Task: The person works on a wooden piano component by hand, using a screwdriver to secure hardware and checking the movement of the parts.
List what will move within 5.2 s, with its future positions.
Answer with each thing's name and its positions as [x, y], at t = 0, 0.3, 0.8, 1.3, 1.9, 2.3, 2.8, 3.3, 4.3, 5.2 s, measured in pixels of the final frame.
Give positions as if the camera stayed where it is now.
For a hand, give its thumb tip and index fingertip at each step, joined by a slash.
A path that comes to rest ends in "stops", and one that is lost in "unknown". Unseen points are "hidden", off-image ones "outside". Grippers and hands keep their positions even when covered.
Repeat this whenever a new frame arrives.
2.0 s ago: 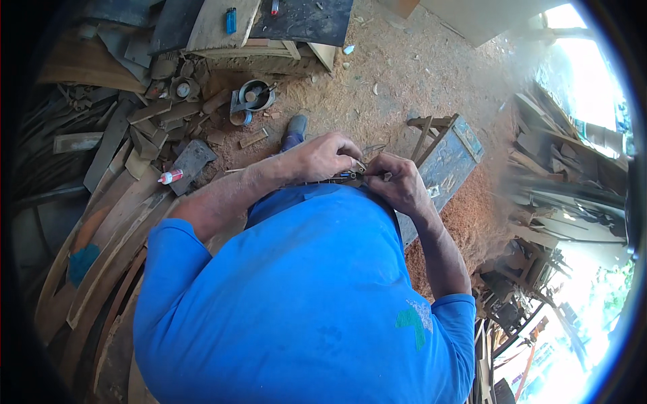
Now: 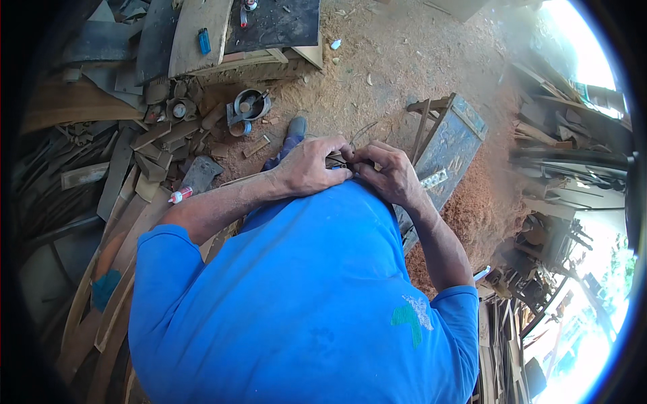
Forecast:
long ribbed piano component with black cord: [288, 174] [286, 171] [286, 169] [284, 168] [285, 167] [291, 184] [269, 179] [273, 159] [257, 184] [214, 130]
left hand: [345, 176]/[349, 157] [344, 175]/[344, 165] [347, 174]/[346, 167] [349, 174]/[346, 166] [346, 165]/[338, 163] [336, 167]/[330, 168] [315, 137]/[316, 137] [312, 94]/[310, 95] [293, 130]/[293, 131] [245, 84]/[247, 82]
right hand: [360, 168]/[356, 162] [359, 173]/[357, 164] [364, 179]/[362, 165] [361, 171]/[365, 165] [359, 159]/[361, 157] [343, 165]/[346, 160] [321, 133]/[328, 124] [314, 114]/[322, 112] [320, 119]/[322, 114] [295, 18]/[302, 14]

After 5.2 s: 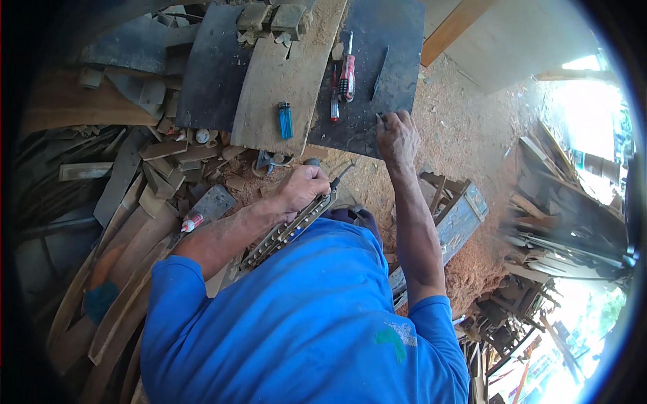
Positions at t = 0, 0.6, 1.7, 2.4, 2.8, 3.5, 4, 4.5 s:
long ribbed piano component with black cord: [290, 230] [305, 232] [356, 205] [366, 204] [358, 206] [359, 205] [357, 204] [362, 204]
left hand: [325, 190]/[326, 187] [344, 193]/[344, 190] [376, 157]/[381, 147] [383, 157]/[388, 150] [375, 158]/[379, 153] [371, 156]/[377, 150] [369, 154]/[374, 149] [378, 153]/[384, 149]
right hand: [379, 121]/[385, 118] [357, 198]/[357, 197] [389, 158]/[387, 151] [401, 162]/[404, 153] [401, 144]/[407, 132] [388, 150]/[389, 139] [385, 144]/[387, 139] [394, 159]/[391, 154]

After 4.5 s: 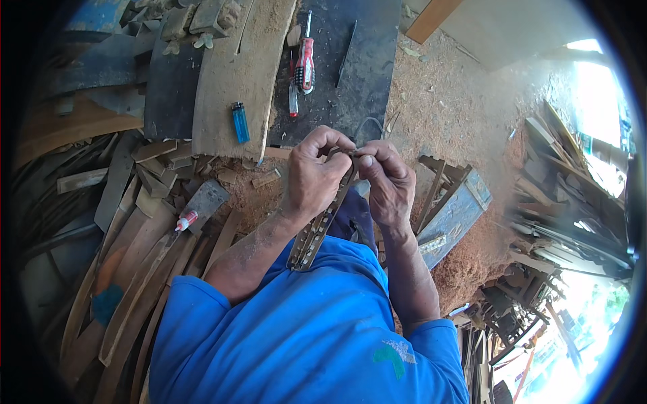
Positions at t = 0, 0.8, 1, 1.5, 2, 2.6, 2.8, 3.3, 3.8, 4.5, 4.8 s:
long ribbed piano component with black cord: [322, 216] [327, 222] [328, 221] [327, 223] [335, 231] [345, 228] [344, 227] [347, 222] [341, 228] [328, 223] [331, 219]
left hand: [342, 153]/[348, 148] [349, 157]/[355, 148] [349, 156]/[354, 147] [353, 156]/[359, 148] [350, 167]/[358, 161] [347, 194]/[355, 193] [345, 196]/[354, 194] [351, 180]/[362, 175] [355, 174]/[364, 165] [350, 158]/[357, 154] [351, 156]/[356, 148]
right hand: [361, 160]/[357, 154] [363, 164]/[367, 157] [364, 164]/[368, 155] [362, 164]/[369, 154] [365, 174]/[374, 168] [359, 203]/[367, 196] [358, 201]/[367, 194] [365, 188]/[374, 185] [366, 180]/[373, 173] [363, 175]/[368, 162] [363, 171]/[367, 162]

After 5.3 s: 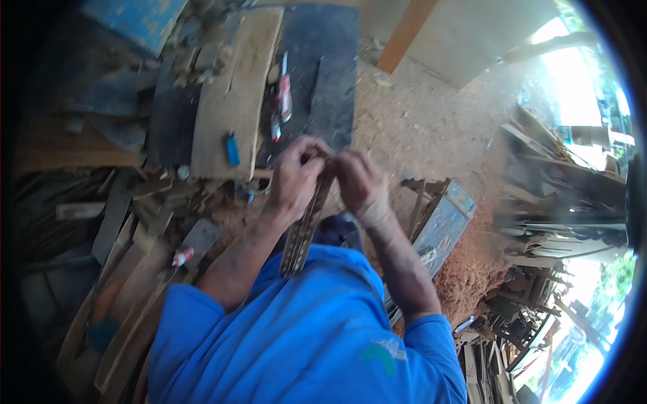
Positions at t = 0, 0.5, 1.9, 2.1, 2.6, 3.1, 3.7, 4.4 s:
long ribbed piano component with black cord: [308, 220] [306, 217] [309, 211] [308, 210] [307, 213] [309, 212] [307, 214] [300, 237]
left hand: [321, 159]/[326, 149] [327, 144]/[330, 135] [330, 140]/[332, 134] [327, 140]/[331, 133] [327, 143]/[332, 136] [326, 144]/[331, 137] [325, 146]/[329, 137] [309, 179]/[311, 172]
right hand: [337, 166]/[335, 157] [337, 143]/[335, 138] [337, 150]/[339, 144] [339, 151]/[337, 145] [338, 153]/[342, 148] [337, 149]/[339, 143] [335, 148]/[337, 142] [312, 132]/[308, 126]

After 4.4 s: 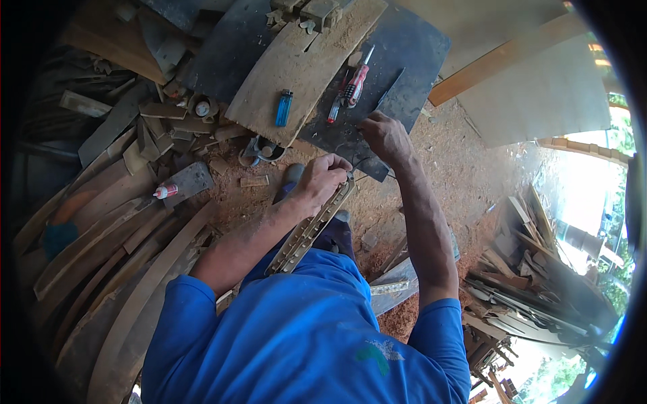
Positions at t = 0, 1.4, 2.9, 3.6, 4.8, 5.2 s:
long ribbed piano component with black cord: [310, 227] [322, 221] [337, 214] [331, 212] [319, 209] [327, 205]
large red-handled screwdriver: [358, 81] [358, 81] [358, 81] [358, 81] [419, 126] [422, 203]
left hand: [345, 176]/[349, 169] [363, 170]/[367, 166] [383, 154]/[387, 159] [378, 151]/[382, 158] [362, 153]/[368, 161] [371, 150]/[377, 159]
right hand: [364, 132]/[362, 125] [370, 171]/[373, 165] [384, 165]/[388, 159] [381, 167]/[384, 154] [427, 152]/[430, 134] [441, 233]/[443, 206]

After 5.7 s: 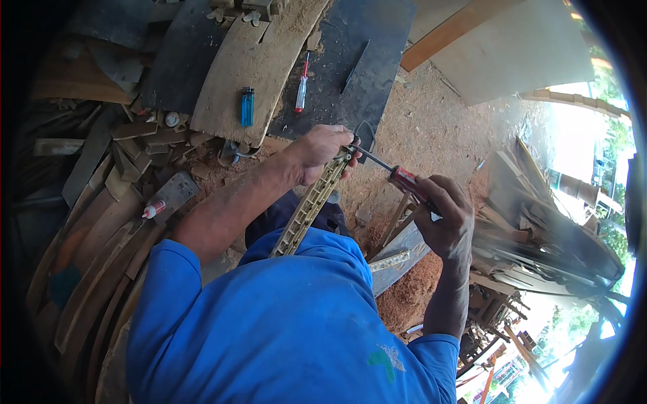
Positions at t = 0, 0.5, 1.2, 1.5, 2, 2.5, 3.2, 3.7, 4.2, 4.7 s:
large red-handled screwdriver: [403, 179] [403, 177] [404, 181] [404, 180] [401, 182] [401, 177] [400, 174] [398, 169] stops
right hand: [428, 207]/[424, 179] [426, 207]/[417, 183] [426, 212]/[423, 188] [426, 211]/[423, 187] [421, 212]/[415, 190] [425, 207]/[414, 180] [420, 199]/[427, 180] [419, 192]/[433, 169] [420, 188]/[426, 165] [411, 182]/[422, 161]

